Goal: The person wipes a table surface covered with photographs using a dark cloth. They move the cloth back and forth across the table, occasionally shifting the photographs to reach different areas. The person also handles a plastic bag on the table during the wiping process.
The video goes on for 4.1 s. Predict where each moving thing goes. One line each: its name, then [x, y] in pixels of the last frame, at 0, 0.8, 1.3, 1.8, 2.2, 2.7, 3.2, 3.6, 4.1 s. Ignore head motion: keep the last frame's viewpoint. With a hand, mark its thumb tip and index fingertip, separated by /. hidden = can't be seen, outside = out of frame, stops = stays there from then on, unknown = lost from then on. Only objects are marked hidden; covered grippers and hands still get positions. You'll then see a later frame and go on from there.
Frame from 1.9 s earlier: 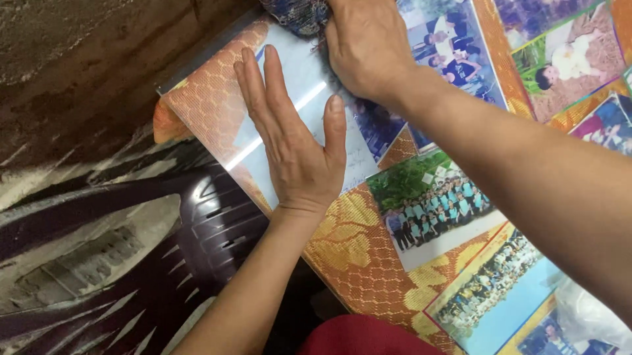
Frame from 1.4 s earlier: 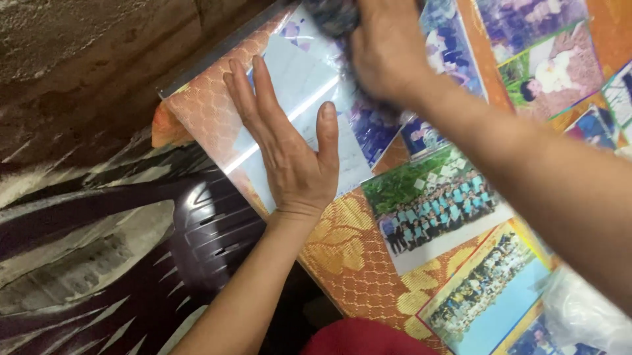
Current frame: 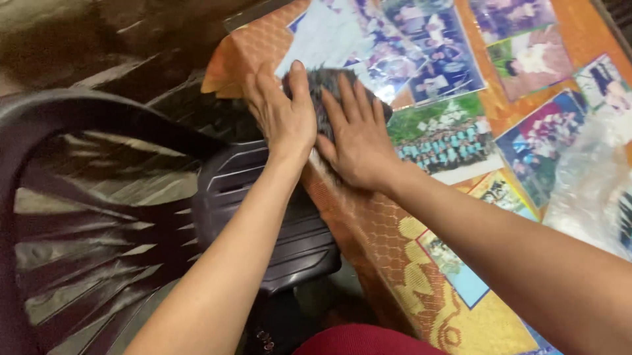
dark cloth: [338, 102] [295, 104] [282, 94] [335, 169] [361, 219] [362, 237] [247, 100] [232, 49] [351, 151]
left hand: [295, 65]/[262, 60] [236, 76]/[239, 80] [270, 102]/[261, 106] [324, 184]/[284, 167] [348, 235]/[309, 209] [356, 244]/[347, 240] [277, 123]/[225, 86] [267, 80]/[240, 50] [374, 207]/[361, 163]
right hand: [318, 139]/[325, 93] [282, 142]/[273, 94] [277, 131]/[275, 81] [331, 209]/[331, 162] [353, 259]/[356, 209] [380, 273]/[375, 232] [371, 227]/[389, 181] [370, 214]/[393, 169] [374, 207]/[399, 167]

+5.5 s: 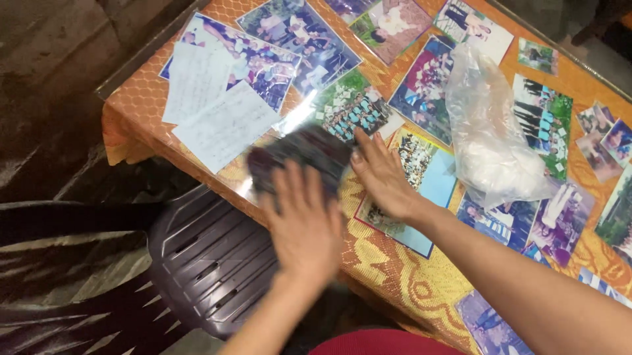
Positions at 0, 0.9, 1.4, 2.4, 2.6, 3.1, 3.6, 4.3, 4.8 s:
dark cloth: [299, 166] [546, 302] [492, 265] [481, 175] [496, 210] [563, 268] outside [567, 348] outside
left hand: [334, 198]/[308, 164] [397, 234]/[381, 181] [461, 211]/[441, 152] [421, 124]/[399, 65] [470, 190]/[440, 147] [466, 215]/[434, 163] [462, 215]/[439, 161] [487, 255]/[485, 200] [577, 315]/[580, 256]
right hand: [356, 156]/[355, 129] [503, 312]/[531, 282] [470, 297]/[476, 251] [449, 198]/[467, 162] [477, 243]/[477, 213] [530, 263]/[569, 252] [601, 352]/outside [532, 352]/[559, 330] outside

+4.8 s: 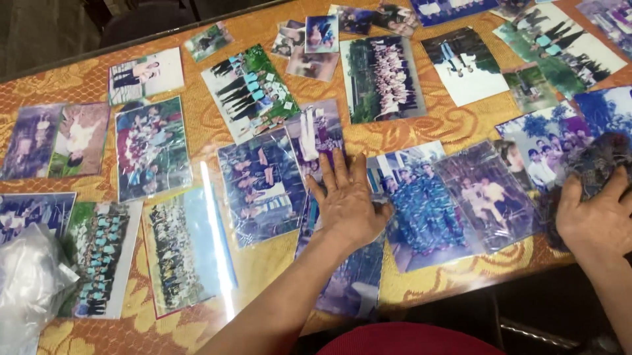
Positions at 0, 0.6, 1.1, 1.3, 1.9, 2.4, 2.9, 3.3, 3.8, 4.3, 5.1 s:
dark cloth: [595, 177] [426, 136] [487, 30] [381, 54] [562, 65] [457, 181] [614, 192] outside [476, 86] outside [518, 205]
left hand: [392, 207]/[358, 155] [413, 157]/[380, 109] [426, 131]/[370, 90] [424, 130]/[371, 91] [415, 133]/[363, 96] [412, 139]/[355, 102] [498, 216]/[476, 143] [501, 226]/[484, 147] [504, 230]/[488, 152] [500, 227]/[485, 151] [481, 195]/[474, 157]
right hand: [572, 178]/[626, 171] [406, 175]/[404, 154] [454, 48]/[482, 23] [367, 76]/[372, 44] [547, 73]/[543, 76] [439, 215]/[447, 177] [569, 194]/[619, 186] [588, 124]/outside [455, 106]/[461, 80] [611, 149]/outside [497, 209]/[508, 190]

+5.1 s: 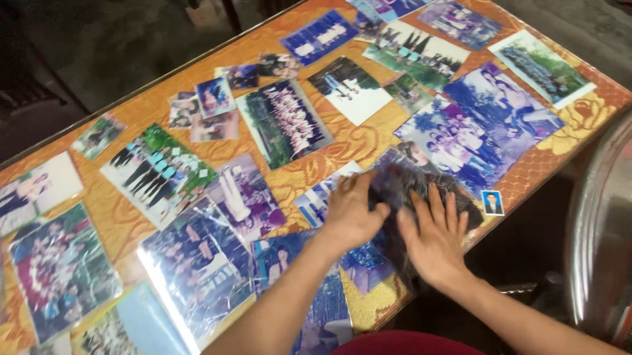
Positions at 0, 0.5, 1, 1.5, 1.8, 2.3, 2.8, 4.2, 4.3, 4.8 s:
dark cloth: [420, 202] [303, 183] [227, 156] [197, 218] [178, 190] [202, 255] [270, 335] [337, 197] [337, 170] [152, 249]
left hand: [386, 205]/[372, 171] [300, 216]/[281, 180] [263, 176]/[224, 155] [209, 235]/[189, 220] [196, 201]/[168, 183] [223, 283]/[203, 252] outside/[264, 313] [178, 303]/[129, 301] [180, 301]/[124, 302] [190, 298]/[132, 290]
right hand: [403, 214]/[410, 190] [373, 187]/[372, 164] [347, 174]/[369, 146] [339, 157]/[342, 139] [335, 162]/[346, 141] [343, 169]/[352, 150] [346, 174]/[351, 156] [340, 232]/[335, 189] [334, 203]/[335, 163] [172, 281]/[147, 247]

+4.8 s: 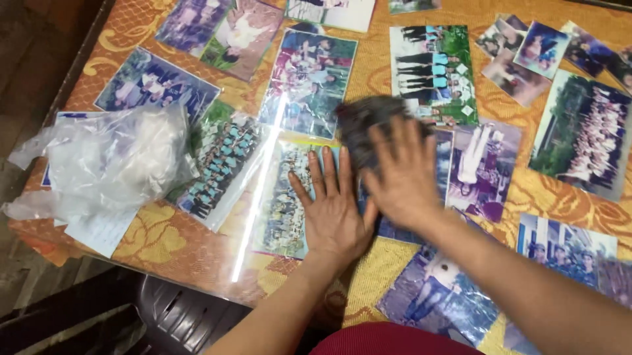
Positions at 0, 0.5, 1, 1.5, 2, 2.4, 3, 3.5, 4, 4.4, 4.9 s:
dark cloth: [380, 133] [619, 145] [396, 199] [422, 214] [340, 79] [509, 179] [361, 101] [494, 222] [518, 228] [373, 77] [422, 218]
left hand: [376, 198]/[344, 151] [379, 191]/[349, 148] [366, 183]/[344, 146] [516, 256]/[491, 200] [401, 68]/[367, 41] [584, 224]/[606, 179] [417, 95]/[382, 63] [513, 201]/[501, 138] [546, 277]/[545, 222] [400, 84]/[376, 55] [418, 253]/[443, 206]
right hand: [369, 171]/[377, 128] [584, 169]/[621, 141] [378, 243]/[392, 197] [554, 229]/[578, 208] [564, 222]/[591, 197] [575, 228]/[615, 193] [578, 229]/[605, 198] [575, 233]/[600, 202] [575, 235]/[601, 202] [566, 232]/[590, 205] [569, 231]/[596, 205]

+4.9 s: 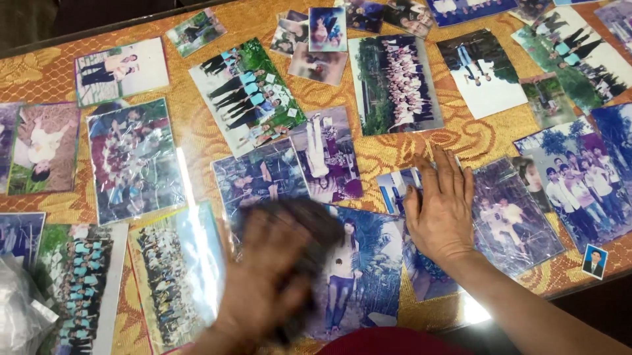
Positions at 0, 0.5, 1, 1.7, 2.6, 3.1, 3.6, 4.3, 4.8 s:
dark cloth: [291, 247] [332, 144] [310, 239] [417, 195] [389, 77] [517, 74] [379, 200] [445, 258] [532, 207]
left hand: [306, 279]/[301, 227] [355, 165]/[340, 124] [324, 272]/[325, 221] [372, 168]/[344, 129] [349, 145]/[285, 109] [348, 155]/[283, 106] [338, 142]/[280, 114] [343, 159]/[274, 114] [341, 155]/[274, 112]
right hand: [411, 190]/[418, 159] [414, 185]/[436, 148] [433, 182]/[434, 166] [390, 219]/[403, 180] [360, 93]/[370, 60] [502, 80]/[527, 60] [360, 232]/[358, 185] [421, 280]/[429, 235] [493, 215]/[533, 200]

